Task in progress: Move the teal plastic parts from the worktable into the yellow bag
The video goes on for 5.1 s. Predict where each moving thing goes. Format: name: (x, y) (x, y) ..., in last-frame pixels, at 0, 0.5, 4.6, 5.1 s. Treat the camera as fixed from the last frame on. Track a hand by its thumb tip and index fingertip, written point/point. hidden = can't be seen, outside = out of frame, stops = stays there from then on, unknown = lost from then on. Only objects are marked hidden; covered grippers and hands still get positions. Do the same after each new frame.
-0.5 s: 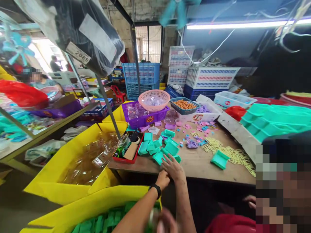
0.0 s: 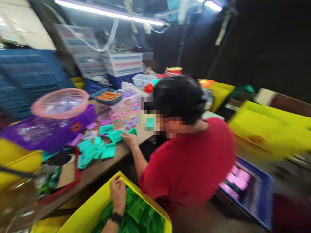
left hand: (121, 177)/(120, 177) outside outside outside

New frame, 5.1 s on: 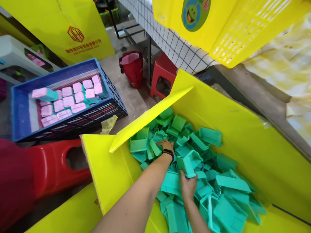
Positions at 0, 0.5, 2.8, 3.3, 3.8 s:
left hand: (175, 147)/(171, 143) (172, 156)/(171, 150) unknown

